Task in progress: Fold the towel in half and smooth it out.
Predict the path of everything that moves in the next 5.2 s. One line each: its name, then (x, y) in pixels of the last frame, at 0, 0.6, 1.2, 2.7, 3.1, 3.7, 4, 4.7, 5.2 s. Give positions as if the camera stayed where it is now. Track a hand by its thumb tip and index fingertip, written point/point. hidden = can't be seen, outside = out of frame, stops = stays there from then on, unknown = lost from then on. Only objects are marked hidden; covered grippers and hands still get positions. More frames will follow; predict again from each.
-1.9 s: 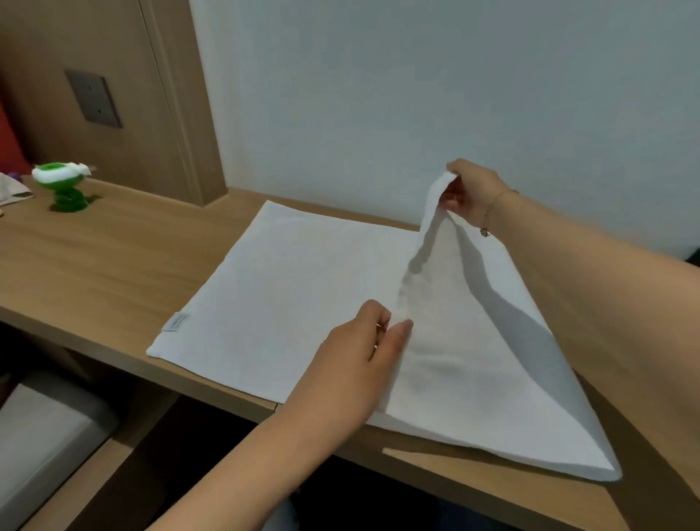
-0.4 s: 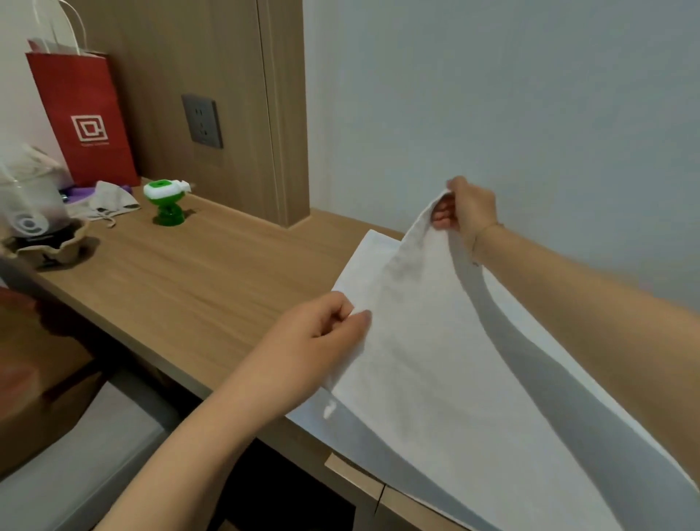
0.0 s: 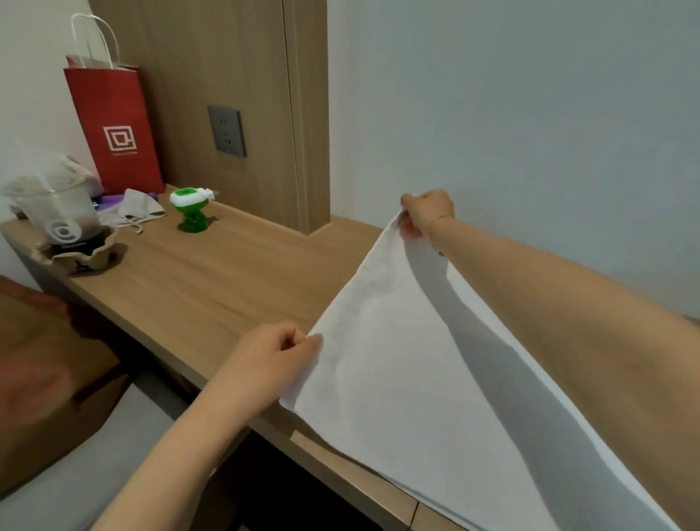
white towel: (448, 383) (456, 361) (527, 415) outside outside outside outside outside outside
left hand: (322, 330)/(305, 359) (311, 355)/(292, 377) (392, 437)/(394, 438) (481, 460)/(443, 468) (469, 457)/(461, 470) outside/(472, 486) outside outside/(442, 465) outside
right hand: (405, 201)/(403, 218) (391, 267)/(390, 273) (567, 421)/(555, 384) outside outside outside outside outside outside

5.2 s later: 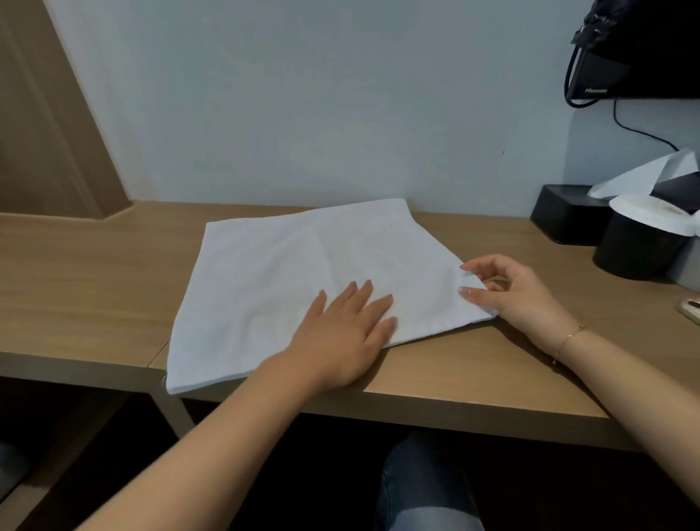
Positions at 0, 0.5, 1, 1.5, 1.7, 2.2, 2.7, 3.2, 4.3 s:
white towel: (319, 282) (322, 282) (323, 276) (323, 276) (323, 276) (323, 276) (323, 276) (332, 272) (345, 292)
left hand: (391, 316)/(392, 292) (392, 310)/(383, 279) (354, 284)/(346, 258) (318, 279)/(324, 262) (327, 282)/(328, 258) (262, 297)/(260, 270) (236, 239)/(230, 228) (249, 213)/(238, 232) (319, 230)/(310, 217)
right hand: (460, 287)/(460, 266) (472, 284)/(463, 270) (388, 281)/(390, 251) (411, 287)/(414, 259) (353, 269)/(357, 229) (357, 281)/(369, 252) (316, 238)/(318, 222) (304, 248)/(307, 228) (372, 221)/(384, 208)

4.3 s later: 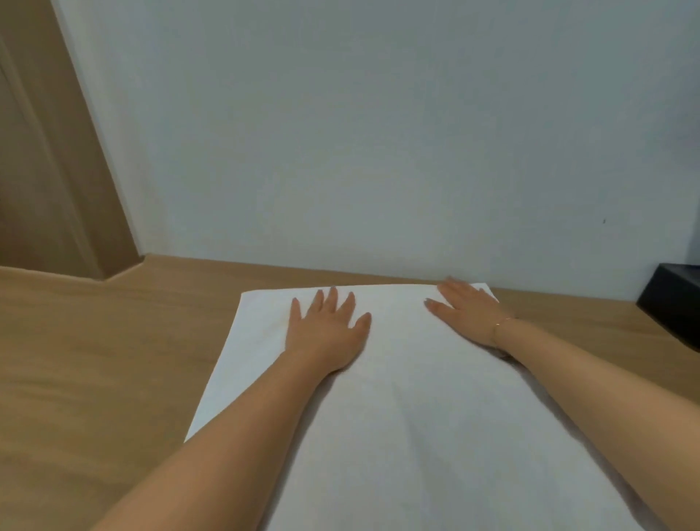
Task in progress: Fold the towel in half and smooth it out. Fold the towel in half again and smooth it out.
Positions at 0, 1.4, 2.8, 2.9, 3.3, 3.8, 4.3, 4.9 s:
white towel: (394, 400) (407, 416) outside outside (403, 481) (365, 432) (358, 426) (357, 419)
left hand: (362, 313)/(350, 290) (393, 421)/(394, 379) outside outside (143, 343)/(162, 346) (226, 358)/(218, 371) (222, 350)/(206, 368) (230, 365)/(215, 377)
right hand: (429, 301)/(440, 281) (593, 415)/(614, 424) outside/(694, 454) outside (668, 299)/(602, 304) (477, 321)/(491, 348) (465, 307)/(476, 337) (452, 305)/(488, 323)

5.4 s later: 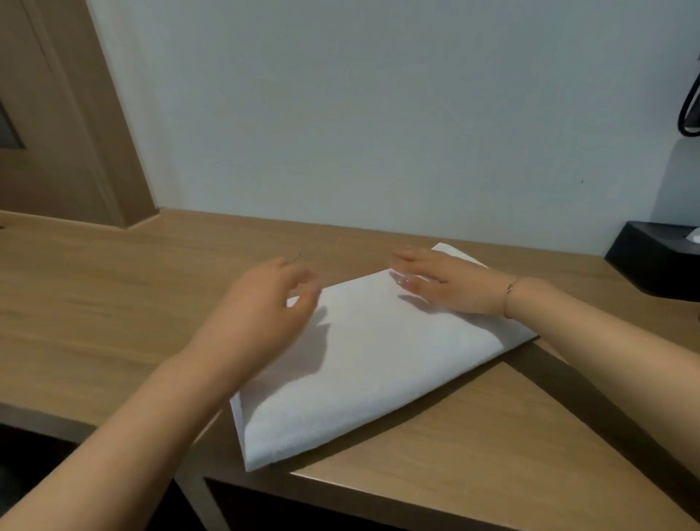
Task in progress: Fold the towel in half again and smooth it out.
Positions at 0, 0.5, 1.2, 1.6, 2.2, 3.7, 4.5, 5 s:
white towel: (377, 345) (377, 345) (378, 308) (369, 309) (369, 309) (370, 303) (355, 306) (391, 317)
left hand: (319, 279)/(321, 273) (379, 349)/(344, 300) (344, 298)/(331, 269) (297, 282)/(262, 259) (412, 301)/(380, 269) (456, 340)/(457, 303) (358, 302)/(353, 275) (399, 328)/(412, 306)
right hand: (404, 279)/(388, 265) (438, 280)/(426, 258) (379, 297)/(381, 266) (386, 295)/(389, 265) (459, 291)/(456, 266) (472, 309)/(486, 317) (467, 318)/(464, 322) (453, 283)/(471, 296)

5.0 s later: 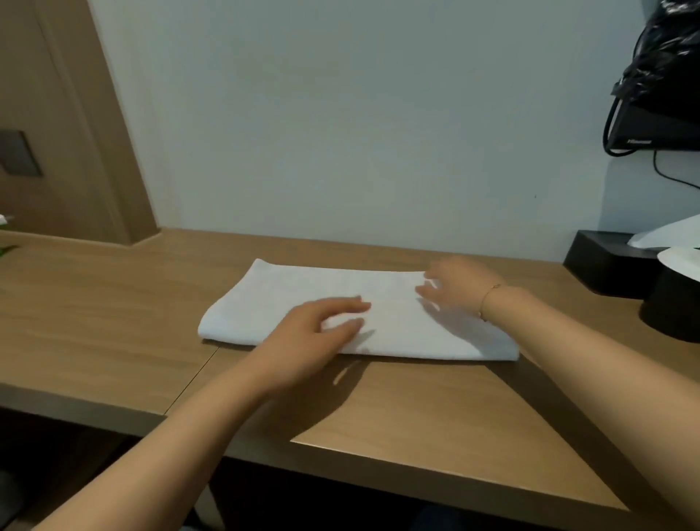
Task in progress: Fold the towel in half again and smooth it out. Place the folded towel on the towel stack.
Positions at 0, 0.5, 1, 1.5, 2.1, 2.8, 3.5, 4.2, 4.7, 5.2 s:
white towel: (355, 309) (357, 309) (357, 309) (355, 311) (355, 311) (355, 311) (355, 311) (340, 304) (329, 295) (156, 159)
left hand: (361, 317)/(374, 300) (226, 306)/(226, 320) (230, 319)/(188, 350) (318, 298)/(313, 282) (305, 292)/(293, 283) (290, 276)/(267, 258) (241, 259)/(235, 275) (248, 255)/(240, 271) (240, 248)/(248, 260) outside/(18, 148)
right hand: (418, 284)/(435, 296) (357, 316)/(353, 287) (363, 308)/(370, 281) (341, 305)/(338, 284) (453, 302)/(465, 280) (435, 286)/(447, 269) (454, 285)/(462, 295) (430, 275)/(435, 266) (433, 255)/(430, 258) (320, 135)/(318, 152)

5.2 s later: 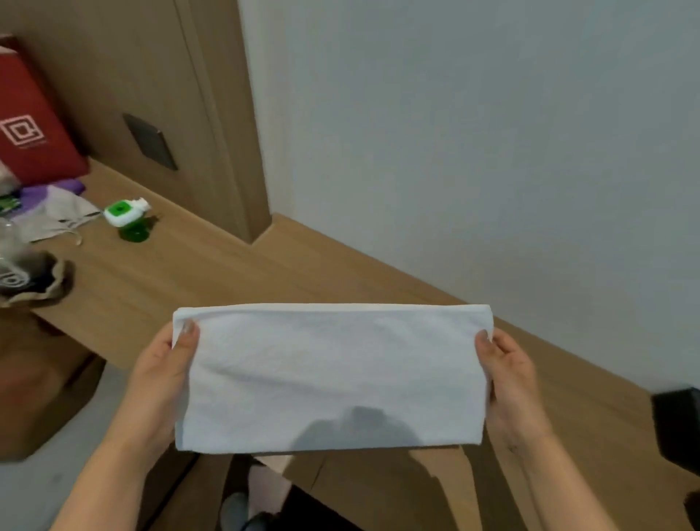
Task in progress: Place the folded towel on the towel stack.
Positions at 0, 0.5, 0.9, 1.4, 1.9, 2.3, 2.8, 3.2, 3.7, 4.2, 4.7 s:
white towel: (334, 376) outside outside hidden hidden hidden hidden outside outside outside outside
left hand: (196, 312)/(217, 319) outside outside unknown
right hand: (478, 332)/(467, 328) (177, 276)/(171, 272) outside outside unknown

